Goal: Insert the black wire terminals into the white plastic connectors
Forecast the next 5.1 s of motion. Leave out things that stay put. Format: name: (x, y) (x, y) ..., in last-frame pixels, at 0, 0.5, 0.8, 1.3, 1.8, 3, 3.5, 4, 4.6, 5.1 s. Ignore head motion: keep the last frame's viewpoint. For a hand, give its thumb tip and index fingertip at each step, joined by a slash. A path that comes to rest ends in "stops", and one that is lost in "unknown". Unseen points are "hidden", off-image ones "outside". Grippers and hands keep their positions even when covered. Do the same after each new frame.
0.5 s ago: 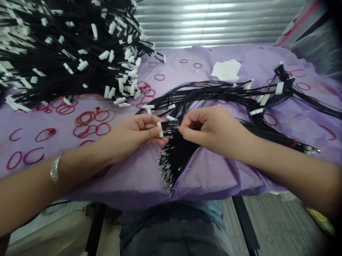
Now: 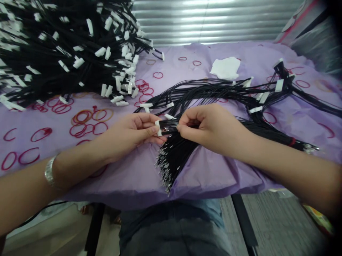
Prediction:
black wire harness with white connector: (159, 128) (160, 129) (160, 129) (161, 130) (160, 131) (159, 120) (168, 118) (159, 117) (161, 118) (156, 118)
single black wire with metal terminal: hidden hidden hidden hidden hidden hidden hidden hidden (170, 132) (169, 126)
left hand: (165, 129)/(165, 125) (165, 129)/(165, 125) (166, 130)/(165, 126) (166, 131)/(166, 127) (165, 131)/(166, 126) (164, 130)/(168, 111) (167, 118)/(165, 118) (162, 118)/(166, 115) (163, 123)/(166, 117) (159, 118)/(164, 118)
right hand: (182, 130)/(184, 136) (178, 131)/(179, 138) (178, 133)/(178, 139) stops

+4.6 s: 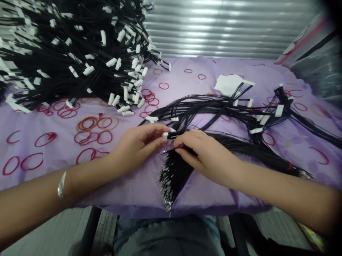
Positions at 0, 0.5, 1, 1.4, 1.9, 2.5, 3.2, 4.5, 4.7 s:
black wire harness with white connector: (166, 134) (161, 133) (162, 139) (164, 142) (164, 144) (164, 144) (164, 144) (163, 132) (167, 122)
single black wire with metal terminal: (174, 149) (174, 142) (178, 139) (181, 140) (180, 144) (179, 143) (176, 141) hidden hidden
left hand: (168, 140)/(171, 133) (165, 134)/(169, 134) (168, 139)/(169, 139) (170, 145)/(170, 142) (168, 146)/(171, 143) (170, 146)/(172, 143) (172, 147)/(173, 145) (168, 134)/(170, 133) (170, 125)/(173, 128)
right hand: (179, 151)/(177, 153) (178, 142)/(177, 146) (182, 141)/(185, 147) (184, 144)/(187, 150) (183, 147)/(186, 152) (182, 145)/(185, 152) (180, 144)/(179, 149) (182, 137)/(178, 137) (176, 165)/(175, 164)

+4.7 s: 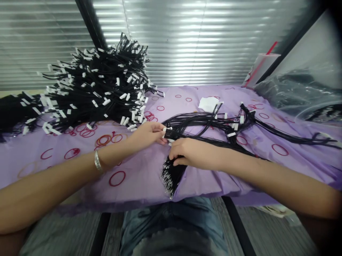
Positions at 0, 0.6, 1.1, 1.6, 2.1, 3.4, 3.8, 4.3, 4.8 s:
black wire harness with white connector: (165, 132) (168, 131) (164, 147) (165, 150) stops
left hand: (167, 134)/(170, 136) (170, 133)/(171, 133) (169, 148)/(170, 147) (170, 150)/(172, 150) stops
right hand: (174, 164)/(173, 164) (175, 156)/(175, 157) (176, 149)/(177, 153) (178, 149)/(181, 155) (178, 149)/(181, 155) (178, 151)/(179, 155) (177, 151)/(178, 155) (176, 151)/(177, 155) (172, 150)/(173, 155)

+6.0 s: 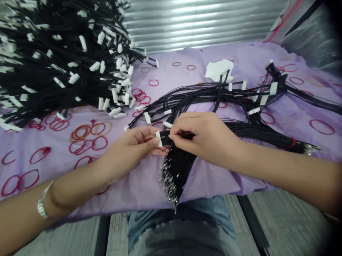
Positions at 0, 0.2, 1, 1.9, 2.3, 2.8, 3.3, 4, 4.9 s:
black wire harness with white connector: (160, 139) (160, 140) (160, 137) (161, 139) (160, 138) (160, 138) (160, 138) (160, 139) (162, 128)
left hand: (166, 139)/(168, 140) (167, 140)/(169, 140) (164, 139)/(168, 136) (165, 140)/(168, 139) (164, 140)/(168, 136) (162, 140)/(167, 137) (163, 140)/(167, 135) (164, 142)/(168, 140) (172, 129)/(169, 125)
right hand: (175, 136)/(176, 142) (173, 137)/(176, 144) (178, 146)/(181, 145) (167, 140)/(170, 143) (170, 144)/(169, 143) (167, 146)/(169, 144) (173, 144)/(174, 146) (172, 142)/(175, 147) (168, 131)/(168, 131)

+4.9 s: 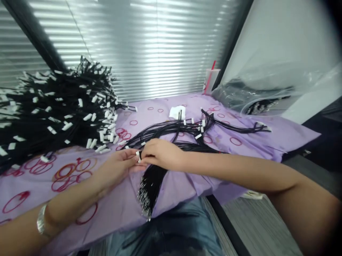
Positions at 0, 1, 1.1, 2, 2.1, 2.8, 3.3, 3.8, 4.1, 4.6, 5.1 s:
black wire harness with white connector: (139, 156) (210, 93) (238, 94) hidden hidden hidden hidden hidden hidden hidden hidden
black wire harness with white connector: hidden hidden hidden hidden hidden (148, 149) (148, 149) (148, 149) (148, 149) (136, 140) (125, 157)
left hand: (145, 156)/(144, 154) (186, 188)/(180, 160) (183, 192)/(180, 162) (151, 154)/(154, 141) (147, 152)/(150, 139) (146, 151)/(147, 141) (147, 146)/(150, 142) (145, 152)/(146, 135) (145, 153)/(149, 142) (139, 142)/(138, 141) (123, 159)/(127, 154)
right hand: (143, 158)/(144, 159) (220, 90)/(222, 92) (243, 93)/(248, 94) (200, 119)/(202, 120) (181, 132)/(183, 132) (151, 171)/(151, 174) (147, 172)/(147, 173) (147, 176)/(149, 179) (149, 179)/(150, 181) (154, 176)/(156, 178) (153, 190)/(157, 190)

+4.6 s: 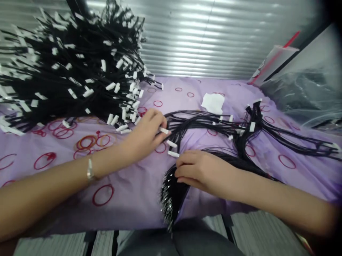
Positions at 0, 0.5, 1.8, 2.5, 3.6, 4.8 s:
black wire harness with white connector: (164, 131) (151, 150) (157, 143) (161, 161) (163, 163) (164, 165)
single black wire with metal terminal: hidden hidden (172, 151) (173, 161) (172, 164) (172, 164)
left hand: (167, 133)/(166, 131) (149, 152)/(155, 147) (161, 145)/(161, 143) (165, 164)/(170, 161) (167, 170)/(171, 163) (167, 170)/(174, 162)
right hand: (180, 179)/(180, 181) (178, 197)/(180, 195) (174, 154)/(175, 158) (176, 163)/(179, 168) (176, 165)/(177, 169) (175, 165)/(176, 170)

